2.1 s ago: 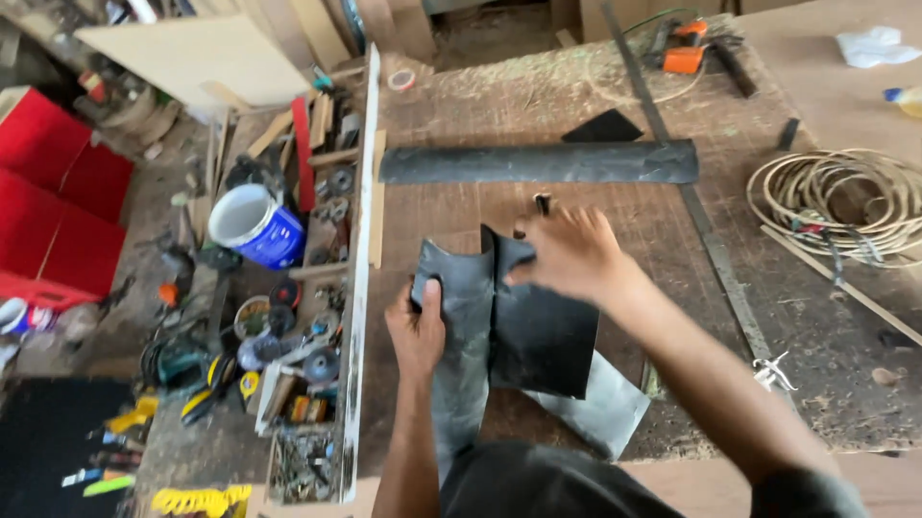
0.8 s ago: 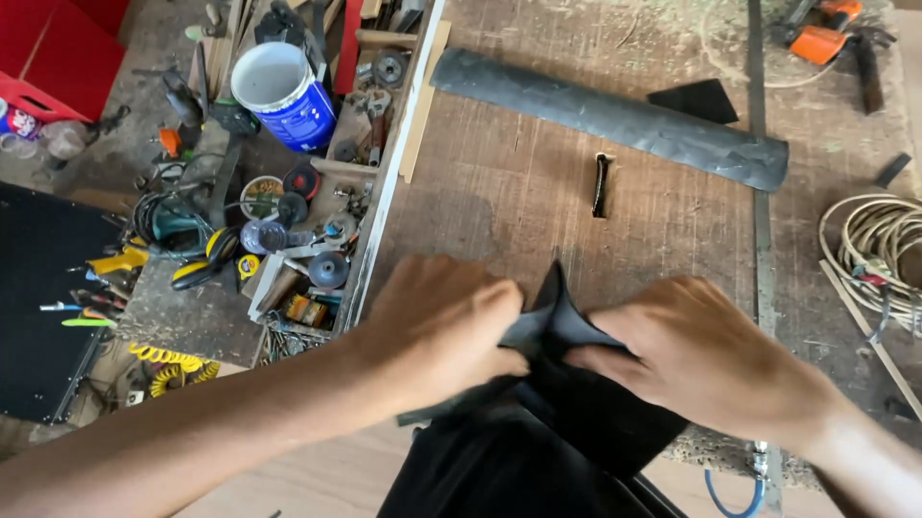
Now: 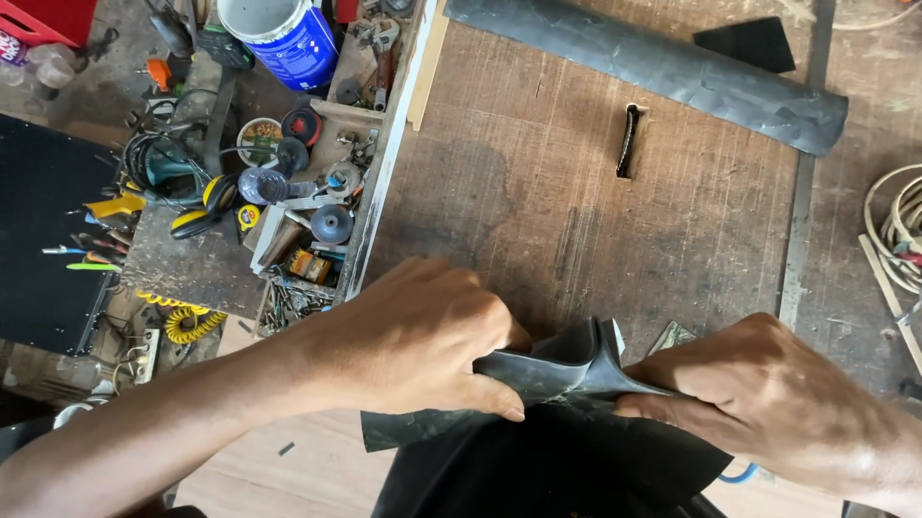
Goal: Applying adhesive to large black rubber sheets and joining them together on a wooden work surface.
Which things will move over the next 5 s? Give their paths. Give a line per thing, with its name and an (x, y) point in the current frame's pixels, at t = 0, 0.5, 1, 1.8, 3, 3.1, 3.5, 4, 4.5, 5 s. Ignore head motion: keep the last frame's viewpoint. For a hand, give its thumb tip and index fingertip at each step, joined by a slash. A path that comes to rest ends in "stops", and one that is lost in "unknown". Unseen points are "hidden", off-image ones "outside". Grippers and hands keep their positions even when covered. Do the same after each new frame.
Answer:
dark grey rubber sheet: (483, 419) (466, 430) (460, 440) (456, 445) (454, 446) (454, 445) (454, 444) (454, 445) (454, 409) (473, 371)
black rubber sheet: (641, 440) (641, 445) (642, 454) (639, 455) (640, 450) (641, 448) (641, 446) (641, 444) (638, 422) (670, 390)
left hand: (523, 422)/(438, 357) (521, 431)/(437, 372) (514, 437)/(441, 390) (501, 436)/(450, 399) (495, 431)/(455, 397) (494, 429)/(451, 395) (493, 425)/(450, 393) (494, 420)/(439, 391) (502, 435)/(431, 335) (549, 319)/(463, 321)
right hand: (625, 416)/(641, 404) (629, 420)/(630, 403) (635, 424)/(626, 400) (635, 426)/(627, 404) (642, 424)/(629, 387) (640, 421)/(632, 386) (643, 417)/(637, 385) (644, 417)/(636, 382) (635, 388)/(657, 397) (675, 350)/(685, 354)

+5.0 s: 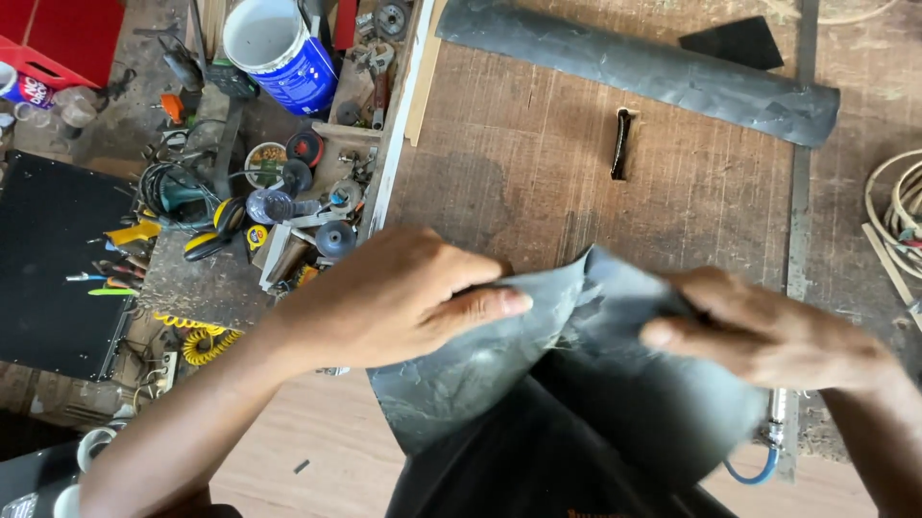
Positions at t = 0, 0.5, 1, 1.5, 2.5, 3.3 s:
dark grey rubber sheet: (468, 374) (440, 278) (468, 220) (479, 203) (467, 212) (478, 239)
black rubber sheet: (655, 381) (601, 265) (561, 220) (556, 243) (547, 244) (547, 244)
left hand: (522, 312)/(441, 318) (495, 187)/(421, 218) (474, 72)/(453, 84) unknown
right hand: (650, 340)/(663, 344) (735, 326)/(657, 230) (589, 262)/(594, 260) (557, 195)/(571, 195) (568, 226)/(580, 211) (537, 308)/(535, 317)

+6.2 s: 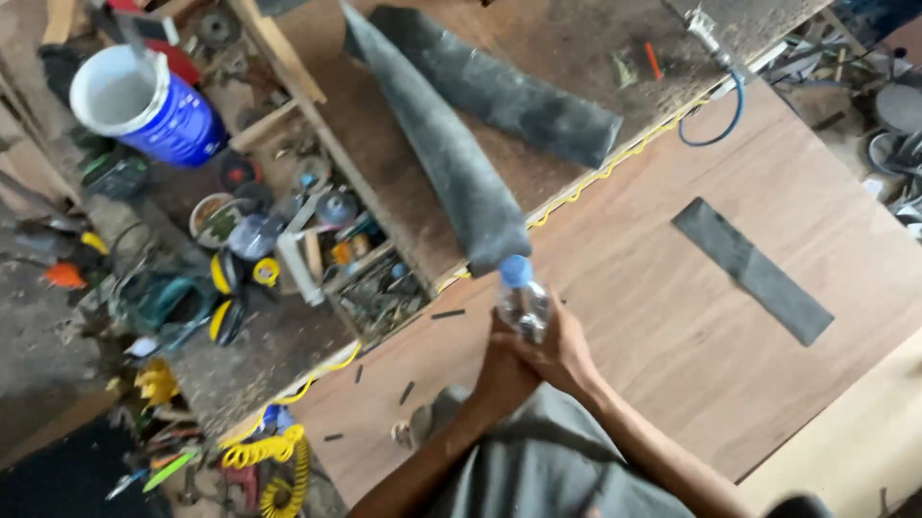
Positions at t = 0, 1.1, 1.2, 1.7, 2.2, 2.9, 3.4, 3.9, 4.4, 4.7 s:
dark grey rubber sheet: (439, 144) (439, 144) (439, 144) (416, 150) (425, 162) (425, 150) (419, 146) (416, 154) (417, 169) (414, 168)
black rubber sheet: (497, 95) (497, 95) (497, 95) (497, 95) (497, 95) (497, 95) (497, 95) (497, 95) (497, 95) (453, 112)
clear plastic bottle with blue cap: (524, 307) (502, 27) (474, 12) (440, 23) (431, 52) (460, 52) (492, 70) outside stops
left hand: (534, 372)/(512, 330) (418, 81)/(381, 81) (395, 62)/(359, 70) (373, 43)/(359, 63) (367, 67)/(359, 86) (366, 63)/(359, 85) (366, 61)/(357, 85) (357, 56)/(351, 74) (353, 78)/(330, 90) (341, 75)/(335, 93)
right hand: (487, 340)/(522, 298) (498, 16)/outside outside (422, 11)/outside (418, 39)/(413, 30) (438, 51)/(430, 35) (468, 57)/(462, 47) outside (436, 15)/outside (382, 35)/(403, 31)

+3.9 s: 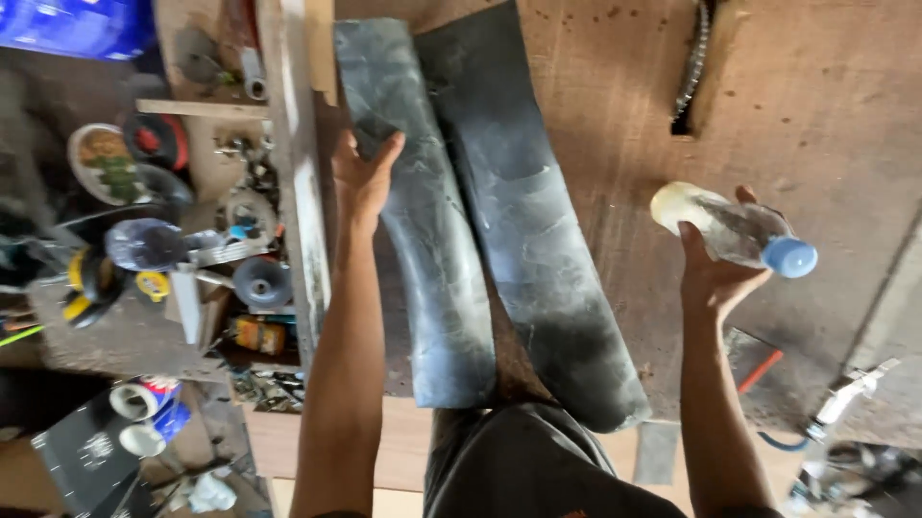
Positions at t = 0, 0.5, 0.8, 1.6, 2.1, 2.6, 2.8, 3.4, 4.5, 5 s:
dark grey rubber sheet: (426, 219) (419, 228) (416, 226) (426, 216) (429, 219) (432, 223) (435, 227) (443, 205) (457, 220) (469, 224)
black rubber sheet: (530, 223) (530, 223) (502, 218) (532, 209) (533, 210) (535, 223) (535, 223) (525, 216) stops
clear plastic bottle with blue cap: (725, 230) (728, 225) (728, 225) (728, 225) (728, 225) (728, 225) (728, 225) (728, 225) (476, 183) (458, 199)
left hand: (396, 132)/(376, 140) (379, 139)/(340, 119) (363, 124)/(346, 129) (366, 119)/(359, 151) (361, 119)/(360, 149) (360, 118)/(355, 153) (371, 125)/(361, 155) (386, 108)/(367, 131) (382, 115)/(368, 145) (386, 117)/(371, 143)
right hand: (686, 217)/(760, 206) (532, 206)/(576, 167) (463, 108)/(493, 137) (521, 114)/(553, 141) (532, 113)/(556, 139) (542, 115)/(569, 143) (543, 124)/(572, 146) (624, 254)/(618, 273) (477, 211)/(484, 166) (513, 222)/(475, 209)

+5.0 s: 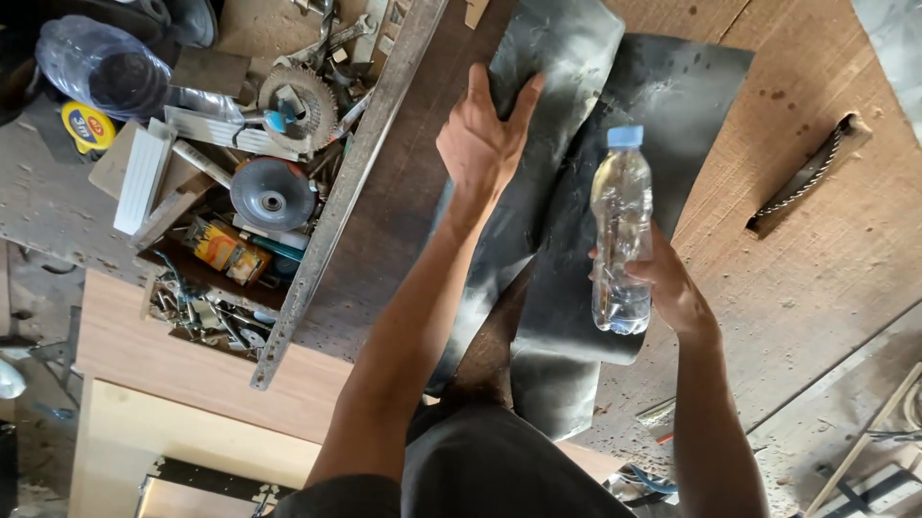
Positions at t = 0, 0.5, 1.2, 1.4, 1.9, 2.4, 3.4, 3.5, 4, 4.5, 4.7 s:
dark grey rubber sheet: (507, 216) (509, 211) (515, 212) (517, 201) (513, 203) (513, 207) (525, 206) (525, 207) (530, 207) (520, 211) (519, 214)
clear plastic bottle with blue cap: (622, 233) (668, 245) (780, 331) stops
left hand: (540, 85)/(492, 99) (544, 86)/(495, 99) (520, 79)/(483, 105) (511, 75)/(493, 88) (501, 70)/(482, 92) (495, 73)/(482, 72) (562, 36)/(519, 57) (561, 37)/(532, 52) (559, 32)/(542, 41) (546, 29)/(531, 36) (545, 31)/(532, 39)
right hand: (692, 292)/(618, 244) (649, 299)/(656, 224) (718, 362)/(759, 376) (716, 249)/(748, 230) (698, 104)/(713, 150) (694, 117)/(695, 144) (688, 130)/(710, 172) (689, 130)/(711, 174) (699, 135)/(708, 173) (705, 139)/(719, 182) (704, 142)/(723, 187)

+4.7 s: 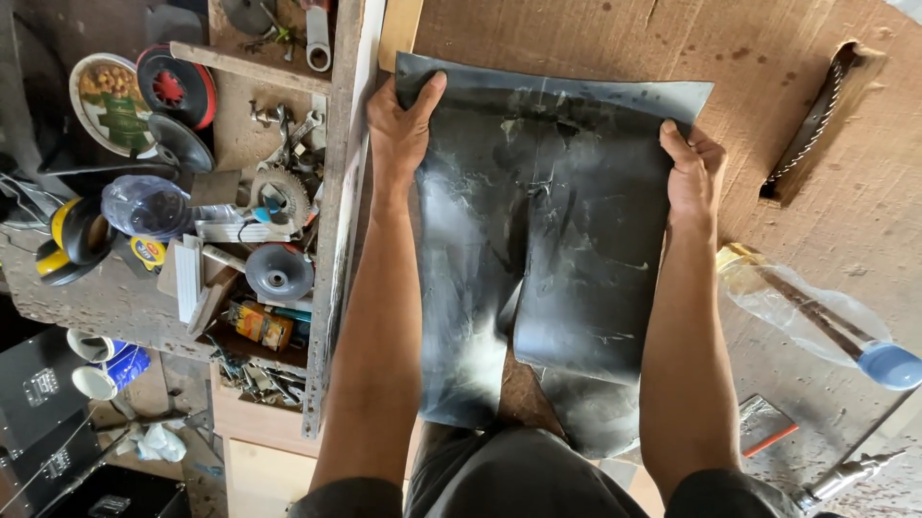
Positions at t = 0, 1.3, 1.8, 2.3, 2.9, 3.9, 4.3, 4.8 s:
dark grey rubber sheet: (465, 245) hidden (492, 302) (492, 302) (492, 302) (468, 241) (470, 247) (456, 264)
black rubber sheet: (592, 268) (596, 252) (596, 283) (590, 287) (590, 287) (582, 263) (581, 268) (588, 274)
right hand: (663, 122)/(698, 163) (608, 290)/(650, 287) (645, 304)/(661, 295) (615, 419)/(656, 408) (597, 399)/(645, 391) (544, 49)/(543, 56) (552, 48)/(551, 47) (614, 45)/(617, 48)

